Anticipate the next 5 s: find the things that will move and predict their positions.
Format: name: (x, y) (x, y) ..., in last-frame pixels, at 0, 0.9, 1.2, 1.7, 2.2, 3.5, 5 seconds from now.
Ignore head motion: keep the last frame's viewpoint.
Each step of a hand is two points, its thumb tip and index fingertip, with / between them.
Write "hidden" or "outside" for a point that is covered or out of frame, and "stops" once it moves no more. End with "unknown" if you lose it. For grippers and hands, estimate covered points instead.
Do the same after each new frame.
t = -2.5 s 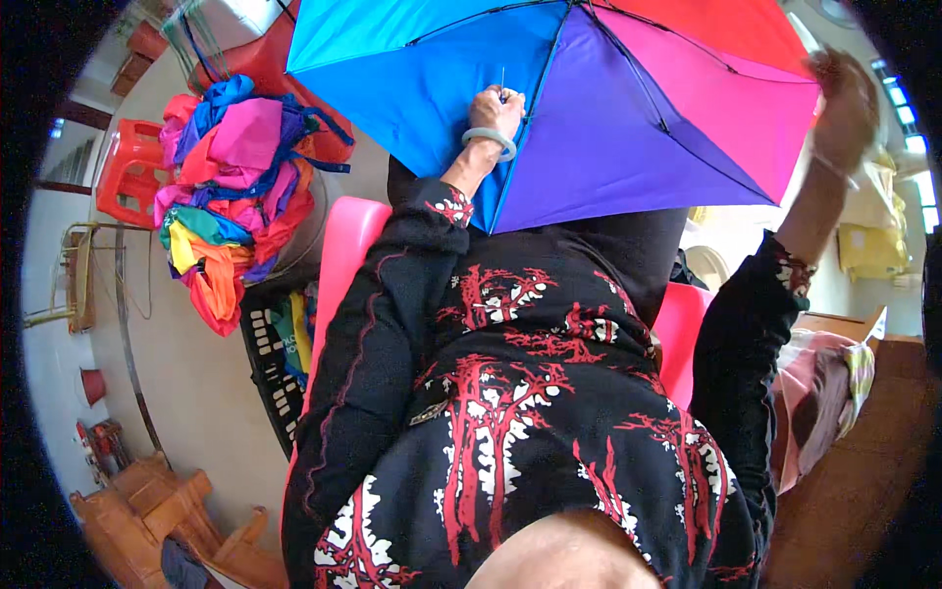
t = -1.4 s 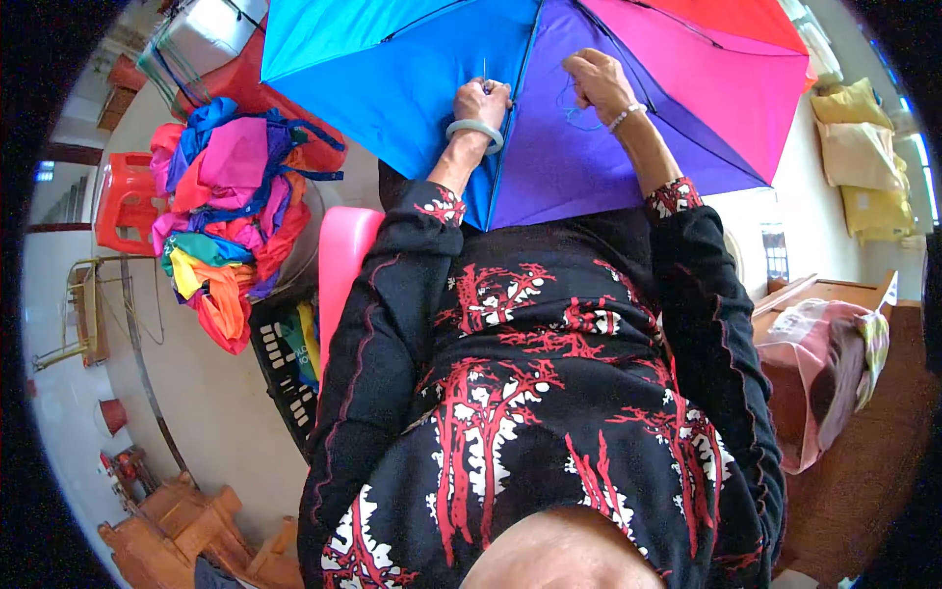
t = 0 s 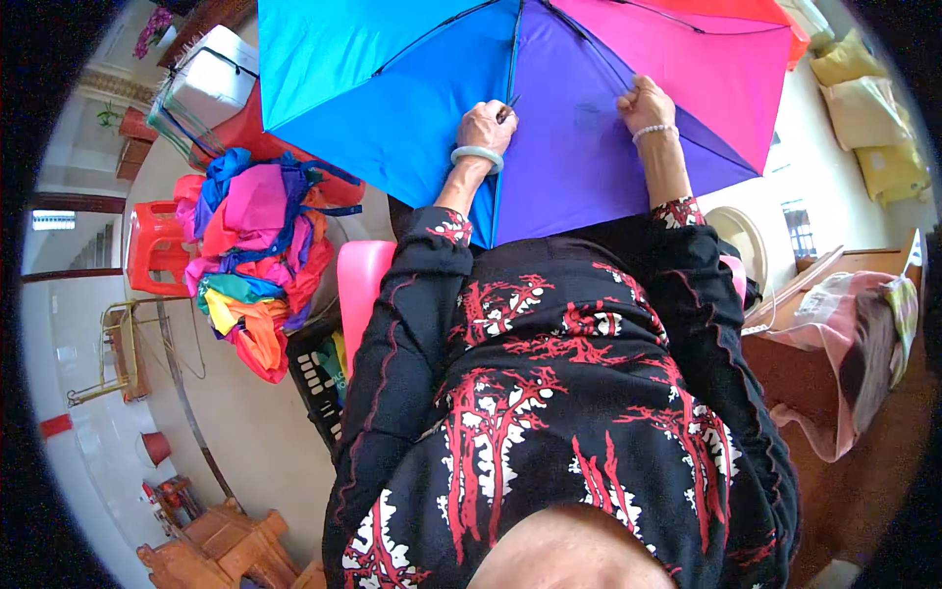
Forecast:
rainbow umbrella: (523, 59) (525, 64) (520, 59) (519, 63) (516, 68) (514, 59) outside
small metal thread snips: (505, 112) (464, 99) (472, 101) (502, 108) (499, 113) (499, 128) (508, 124)
sewing needle with thread: (618, 97) (569, 105) (520, 108) (514, 122) (511, 127) (505, 124) (523, 127)
left hand: (510, 114)/(503, 114) (482, 97)/(490, 103) (487, 102)/(489, 106) (501, 134)/(492, 120) (502, 129)/(488, 118) (491, 128)/(483, 134) (500, 138)/(492, 136)
right hand: (628, 69)/(632, 77) (571, 101)/(574, 98) (527, 112)/(527, 104) (520, 122)/(524, 120) (517, 125)/(521, 124) (510, 125)/(514, 124) (527, 128)/(530, 125)

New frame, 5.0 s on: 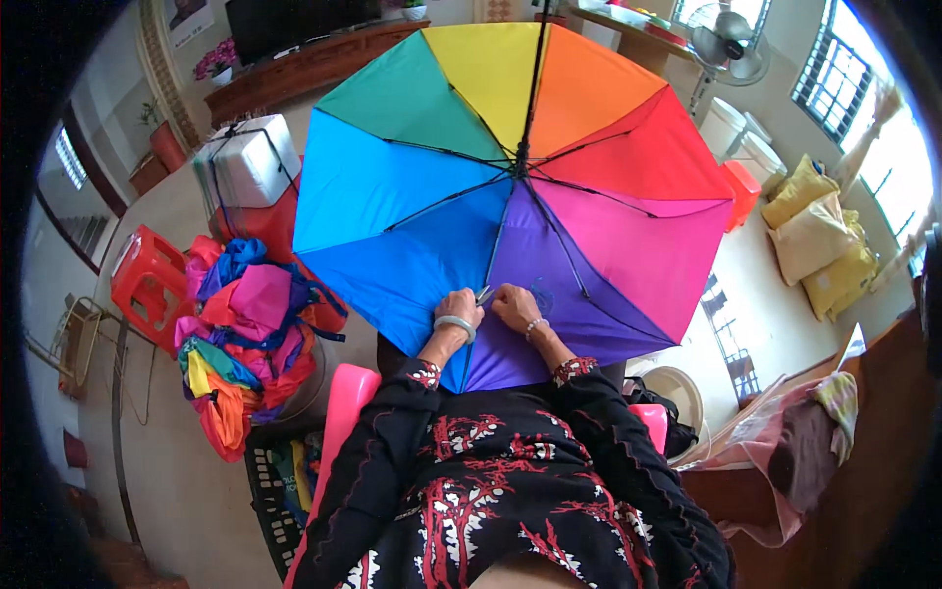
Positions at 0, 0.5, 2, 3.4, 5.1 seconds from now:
rainbow umbrella: (518, 184) (517, 184) (523, 223) (512, 208) (505, 244)
small metal thread snips: (483, 294) (486, 298) (493, 293) (406, 247) (484, 287)
left hand: (475, 305)/(468, 303) (478, 311)/(470, 306) (479, 309)/(469, 305) (400, 251)/(392, 254) (476, 302)/(472, 302)

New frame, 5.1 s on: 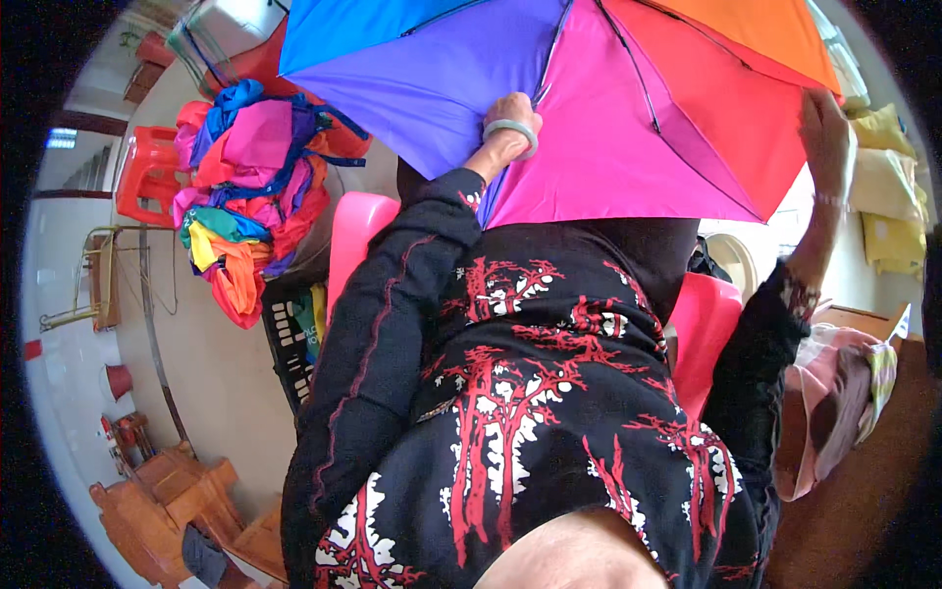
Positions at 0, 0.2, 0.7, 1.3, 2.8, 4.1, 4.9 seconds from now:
rainbow umbrella: (567, 52) (561, 47) (553, 55) (558, 53) (553, 60) stops
small metal thread snips: (537, 99) (525, 100) (502, 95) (498, 91) (495, 92) (473, 87) (476, 85)
sewing needle with thread: hidden hidden (558, 101) (547, 86) (535, 101) stops
left hand: (527, 114)/(522, 114) (523, 113)/(516, 114) (514, 106)/(516, 117) (517, 101)/(518, 109) (513, 99)/(515, 108) (494, 95)/(494, 102) (496, 97)/(496, 103)
right hand: (802, 110)/(799, 108) (683, 28)/(677, 28) (561, 101)/(557, 104) (550, 100)/(549, 99) (541, 105)/(537, 107) (541, 103)/(535, 105) (541, 100)/(532, 113)

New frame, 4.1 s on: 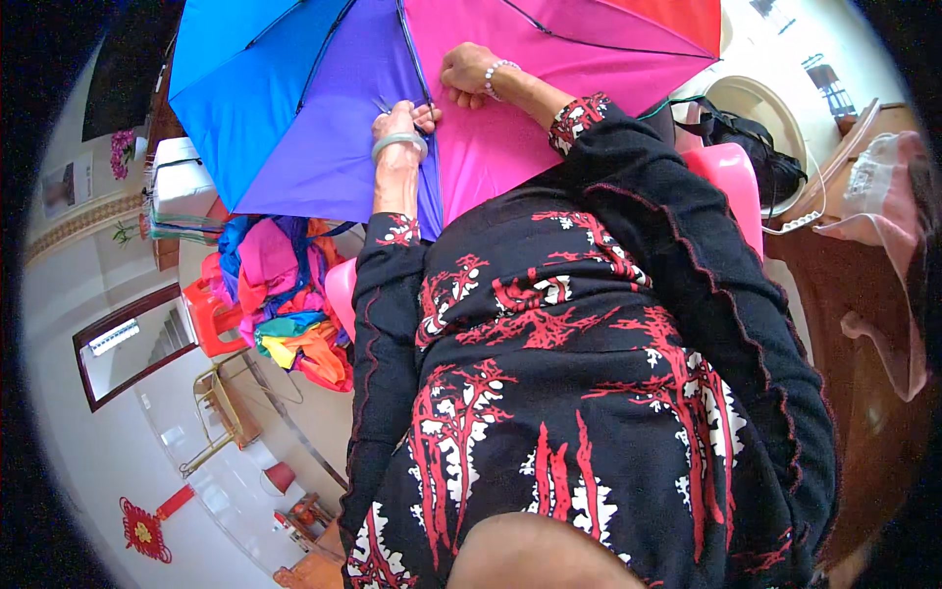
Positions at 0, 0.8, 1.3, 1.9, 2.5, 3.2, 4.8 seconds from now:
rainbow umbrella: (419, 37) (421, 37) (418, 40) outside outside outside (429, 15)
small metal thread snips: (384, 109) (385, 106) (394, 99) (411, 93) hidden hidden (420, 84)
left hand: (406, 102)/(413, 106) (409, 102)/(414, 106) (416, 98)/(419, 104) (432, 90)/(438, 93) (446, 73)/(451, 81) (467, 99)/(463, 90) (437, 87)/(445, 97)
right hand: (448, 78)/(446, 83) (443, 77)/(446, 92) (439, 86)/(439, 94) (448, 84)/(451, 79) (464, 75)/(465, 71) (483, 46)/(486, 50) unknown

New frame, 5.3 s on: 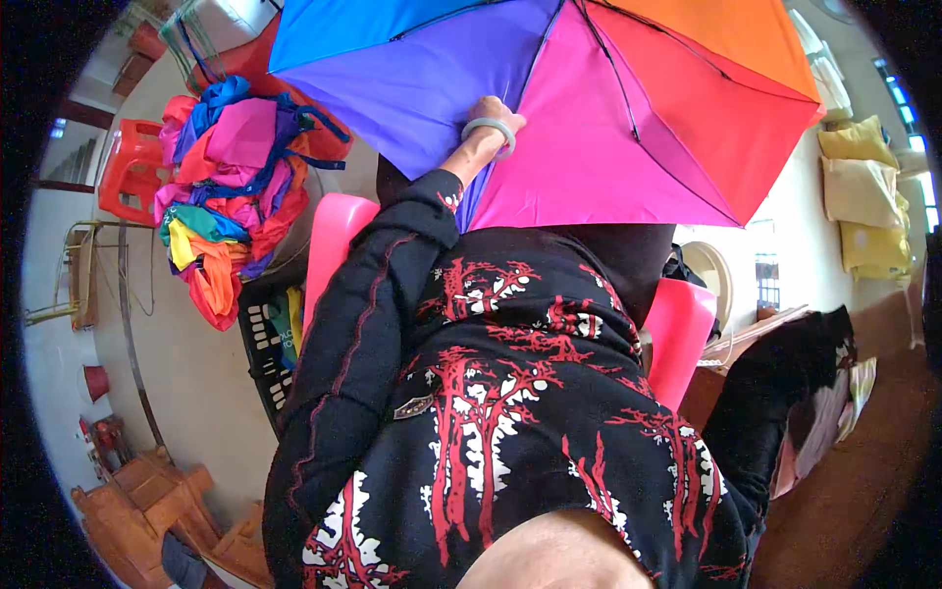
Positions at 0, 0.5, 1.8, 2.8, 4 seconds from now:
rainbow umbrella: (556, 59) (562, 62) (548, 71) (543, 76) (536, 76)
sewing needle with thread: (736, 58) (633, 57) (526, 99) (511, 119) (514, 125)
left hand: (515, 117)/(501, 120) (523, 122)/(516, 121) (498, 108)/(501, 117) (501, 110)/(500, 117) (486, 103)/(493, 114)

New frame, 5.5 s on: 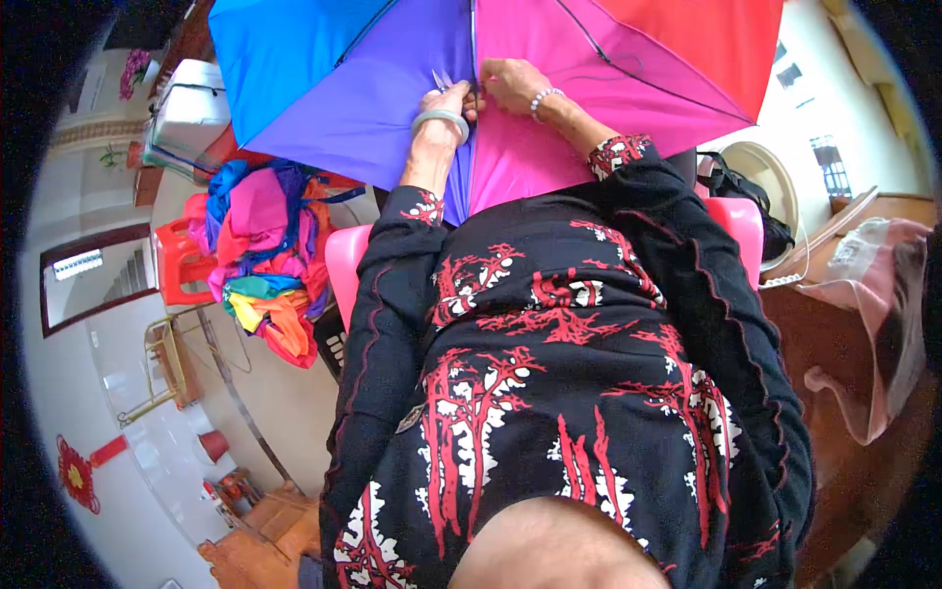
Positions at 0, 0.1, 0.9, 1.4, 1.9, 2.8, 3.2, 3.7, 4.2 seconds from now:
rainbow umbrella: (489, 37) (484, 37) (489, 33) (492, 22) stops
small metal thread snips: (443, 82) (440, 82) (449, 79) (454, 78) (452, 79) (453, 77) (463, 73) (470, 75) (474, 71)
sewing needle with thread: (480, 85) (480, 84) (493, 82) (499, 73) (491, 87) (502, 77) (506, 77) (510, 63) (495, 20)
left hand: (464, 81)/(465, 89) (462, 81)/(464, 88) (472, 81)/(474, 86) (476, 80)/(480, 87) (475, 80)/(482, 88) (477, 81)/(483, 90) (487, 87)/(478, 86) stops
right hand: (485, 81)/(482, 77) (487, 82)/(485, 77) (500, 88)/(502, 78) (501, 66)/(505, 69) (495, 81)/(497, 90) (503, 76)/(503, 79) (510, 75)/(509, 76) (515, 60)/(517, 56) (514, 3)/(510, 5)

